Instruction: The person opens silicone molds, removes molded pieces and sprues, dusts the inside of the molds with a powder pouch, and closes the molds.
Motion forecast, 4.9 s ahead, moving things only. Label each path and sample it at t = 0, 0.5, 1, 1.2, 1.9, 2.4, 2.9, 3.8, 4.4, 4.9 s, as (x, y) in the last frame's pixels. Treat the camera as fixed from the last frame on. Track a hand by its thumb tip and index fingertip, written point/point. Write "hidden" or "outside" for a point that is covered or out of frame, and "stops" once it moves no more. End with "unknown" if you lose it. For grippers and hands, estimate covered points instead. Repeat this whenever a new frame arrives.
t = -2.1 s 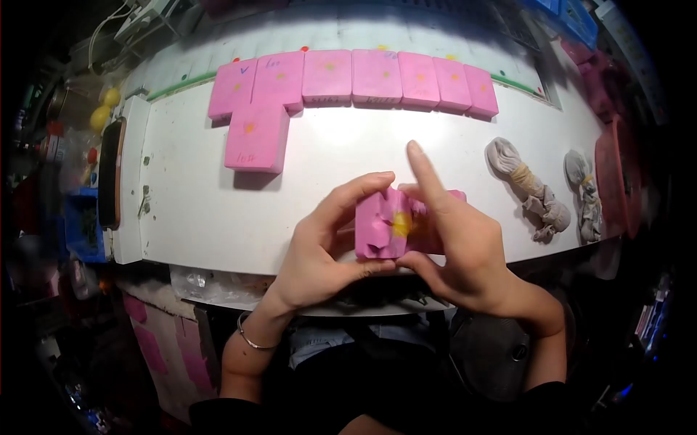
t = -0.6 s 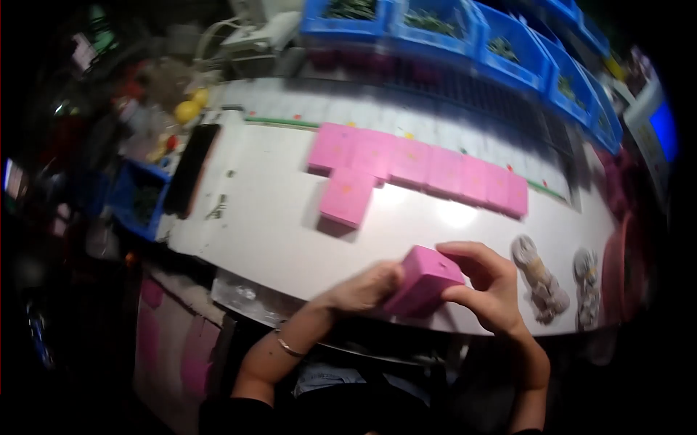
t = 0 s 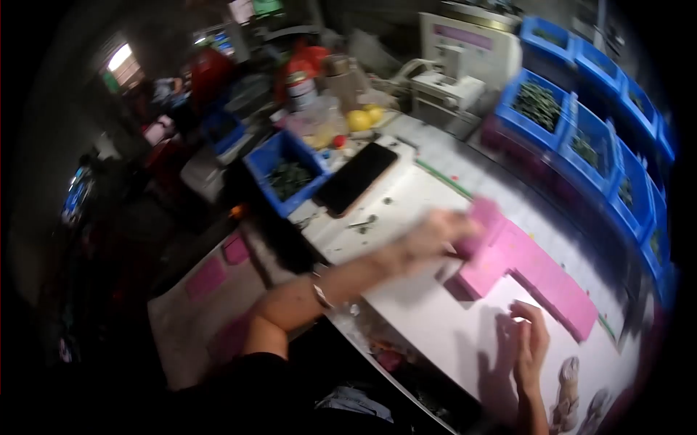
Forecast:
pink silicone mold: (479, 226) (432, 122) (443, 129) (443, 129) hidden hidden hidden hidden hidden hidden
pink silicone mold with slot: (481, 272) (481, 272) (481, 272) (493, 271) (505, 342) (505, 339) (486, 334) (495, 340) (517, 312) (517, 312)
pink, yellow and blue mold insert: hidden hidden hidden hidden hidden hidden hidden (500, 339) (507, 364) (490, 377)
pink and yellow mold insert: hidden hidden hidden hidden hidden hidden hidden (516, 343) (526, 370) (510, 384)
green wax ring with sprue: hidden hidden hidden hidden hidden (505, 339) (496, 338) (512, 345) (524, 361) (503, 379)
left hand: (479, 229)/(482, 234) (435, 130)/(421, 115) (496, 200)/(483, 163) (496, 290)/(497, 249) (490, 358)/(523, 318) (490, 354)/(519, 311) (480, 347)/(497, 309) (481, 355)/(508, 313) (499, 375)/(509, 358) (483, 387)/(496, 373)
right hand: (520, 321)/(515, 310) (500, 326)/(500, 318) (506, 326)/(505, 320) (505, 326)/(503, 323) (491, 355)/(501, 336) (510, 353)/(531, 314) (483, 361)/(507, 313) (497, 364)/(529, 319) (519, 373)/(519, 357) (506, 385)/(506, 380)

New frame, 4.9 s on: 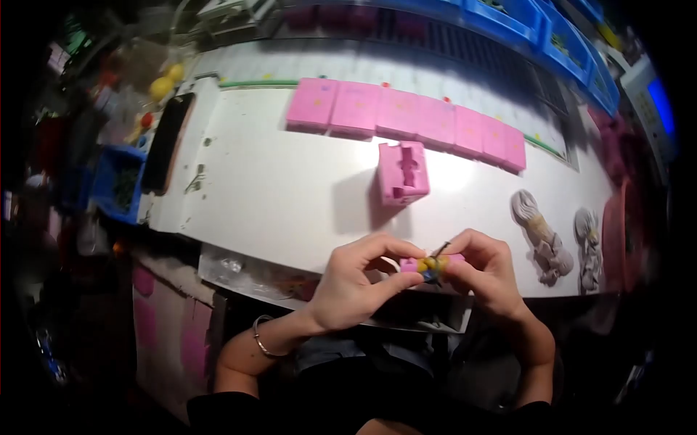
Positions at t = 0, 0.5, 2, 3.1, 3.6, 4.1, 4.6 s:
pink, yellow and blue mold insert: (415, 266) (404, 252) (384, 293) (370, 276) (344, 241) (412, 242) (435, 250)
pink and yellow mold insert: (449, 263) (469, 225) (466, 225) (466, 225) (466, 225) (470, 226) (468, 241)
green wax ring with sprue: (435, 261) (423, 253) (426, 285) (437, 247) hidden hidden hidden
left hand: (414, 282)/(420, 258) (404, 264)/(408, 237) (421, 301)/(428, 267) (411, 277)/(405, 244) (366, 233)/(367, 221) (414, 254)/(424, 222) (437, 264)/(440, 224)
right hand: (444, 267)/(441, 259) (469, 228)/(473, 209) (450, 288)/(445, 288) (447, 249)/(453, 245) (530, 27)/(522, 25) (469, 242)/(468, 216) (471, 257)/(472, 239)

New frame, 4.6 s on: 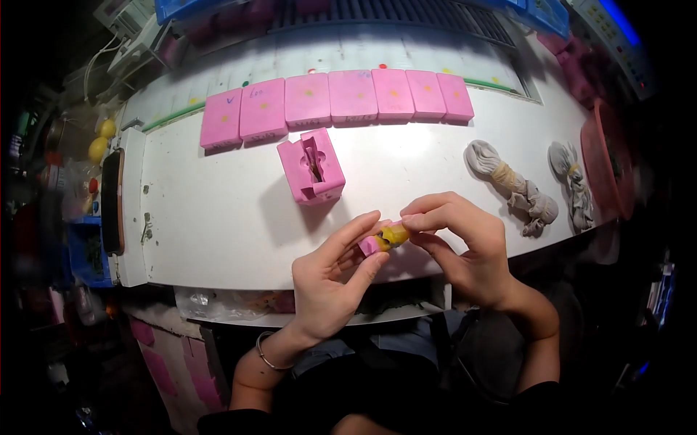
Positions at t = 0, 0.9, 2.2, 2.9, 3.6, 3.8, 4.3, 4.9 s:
pink silicone mold with slot: (311, 166) (311, 166) (311, 166) (369, 191) (386, 210) stops
pink, yellow and blue mold insert: (375, 243) (385, 284) (482, 170) (434, 209) (428, 208) stops
pink and yellow mold insert: (396, 232) (413, 282) (490, 157) (437, 193) (431, 183) stops
cloth powder pouch: (511, 186) (511, 186) (511, 186) (511, 186) (511, 186) (511, 186) (441, 203) (430, 209)
left hand: (382, 256)/(374, 211) (387, 281)/(386, 246) (293, 246)/(295, 223) (360, 184)/(355, 151) (398, 254)/(385, 178) (391, 257)/(375, 165) (394, 261)/(378, 159) (398, 257)/(383, 156)
right hand: (421, 239)/(411, 221) (429, 277)/(416, 270) (482, 173)/(492, 141) (427, 224)/(437, 177) (394, 157)/(390, 156) (499, 186)/(488, 142) (418, 238)/(393, 211) (424, 244)/(397, 222)

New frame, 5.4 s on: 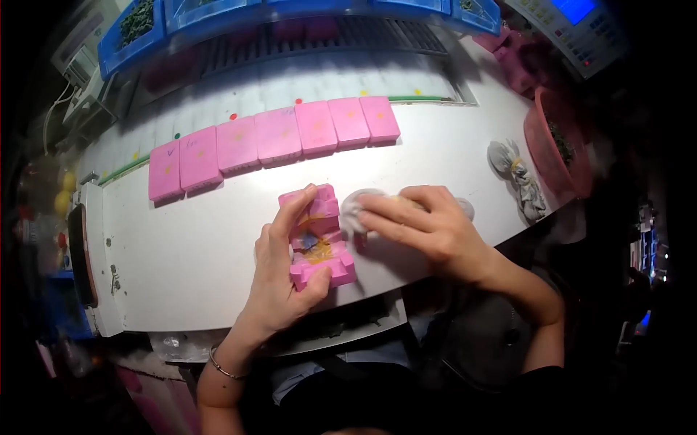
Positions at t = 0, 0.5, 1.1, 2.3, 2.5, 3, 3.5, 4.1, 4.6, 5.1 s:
pink silicone mold with slot: (317, 237) (316, 248) (280, 254) (280, 263) (263, 253) (251, 250) (261, 253) (281, 252) (262, 267) (125, 219)
pink, yellow and blue mold insert: (360, 239) (359, 235) (342, 229) (259, 289) (290, 260) (283, 263) (285, 261) hidden hidden hidden
pink and yellow mold insert: (355, 215) (359, 219) (347, 207) (244, 259) (281, 232) (279, 240) (283, 244) hidden hidden hidden
cloth powder pouch: (401, 209) (442, 202) stops
left hand: (324, 272)/(301, 196) (328, 262)/(327, 221) (293, 265)/(282, 233) (309, 291)/(280, 225) (291, 284)/(255, 214) (285, 279)/(252, 208) (310, 289)/(265, 212) (288, 271)/(273, 230) (288, 281)/(275, 234) (124, 192)/(173, 188)
right hand: (398, 241)/(367, 217) (361, 251)/(353, 210) (346, 247)/(346, 205) (286, 316)/(236, 198) (316, 272)/(276, 171) (310, 274)/(283, 175) (294, 273)/(289, 182) (322, 280)/(280, 214) (304, 272)/(283, 236) (249, 226)/(230, 177)

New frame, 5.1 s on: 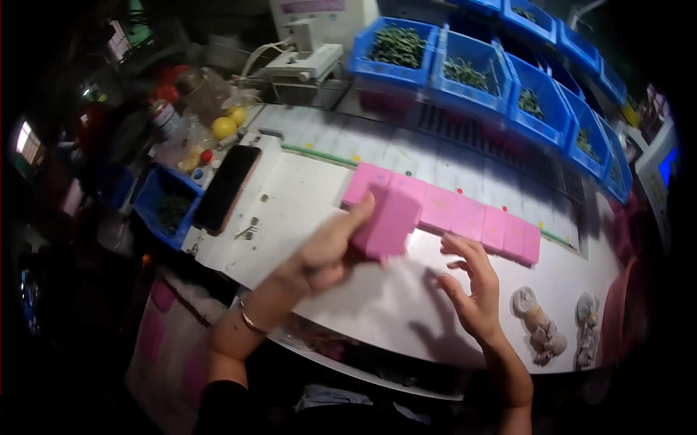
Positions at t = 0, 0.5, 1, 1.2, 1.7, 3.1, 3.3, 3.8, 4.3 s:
pink silicone mold with slot: (388, 221) (294, 100) (301, 99) hidden hidden hidden hidden hidden hidden
pink silicone mold with writing: hidden hidden hidden hidden hidden (151, 318) (152, 319) (164, 322) (167, 323)
left hand: (367, 191)/(398, 215) (300, 109)/(284, 104) (354, 158)/(353, 128) (367, 255)/(382, 221) (326, 283)/(326, 250) (167, 322)/(143, 320) (164, 323)/(143, 318) (178, 337)/(158, 321) (182, 340)/(157, 317)
right hand: (436, 277)/(447, 237) (421, 289)/(414, 275) (427, 288)/(420, 280) (424, 291)/(421, 284) (418, 319)/(415, 315) (424, 328)/(409, 320) (425, 331)/(407, 321) stops

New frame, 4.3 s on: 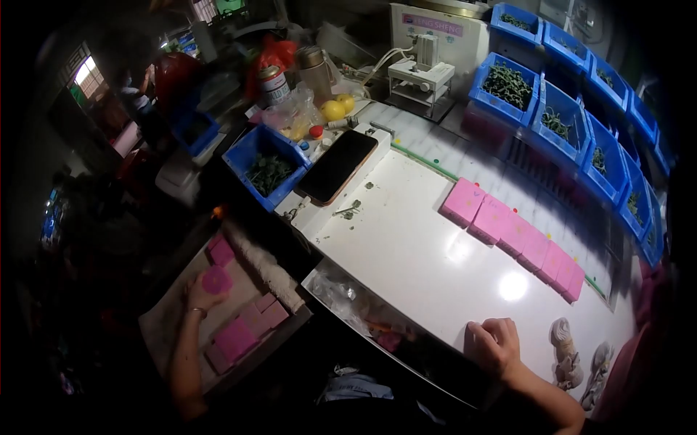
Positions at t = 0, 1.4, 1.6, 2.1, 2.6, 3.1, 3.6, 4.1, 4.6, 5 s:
pink silicone mold with writing: (218, 279) (517, 298) (524, 308) (526, 314) (509, 326) (515, 326) (510, 325) (491, 328) (495, 352) (493, 353)
pink silicone mold with yellow dot: (207, 289) (485, 276) (474, 276) stops
green branched wax piece: hidden hidden hidden (528, 312) (518, 313) (528, 326) (517, 327) (537, 346) (509, 328) (502, 331)
left hand: (224, 300)/(205, 271) (517, 303)/(515, 263) (523, 342)/(521, 281) (521, 298)/(524, 311) (513, 283)/(527, 298) (527, 322)/(535, 303) (520, 301)/(527, 313) (505, 286)/(515, 307) (509, 346)/(518, 326) (509, 342)/(513, 330)
right hand: (479, 339)/(474, 325) (492, 326)/(530, 282) (508, 332)/(543, 299) (511, 333)/(538, 306) (542, 308)/(545, 298) (547, 294)/(516, 297) (523, 322)/(528, 321) (545, 352)/(552, 341) (513, 343)/(527, 333) (513, 350)/(529, 329)

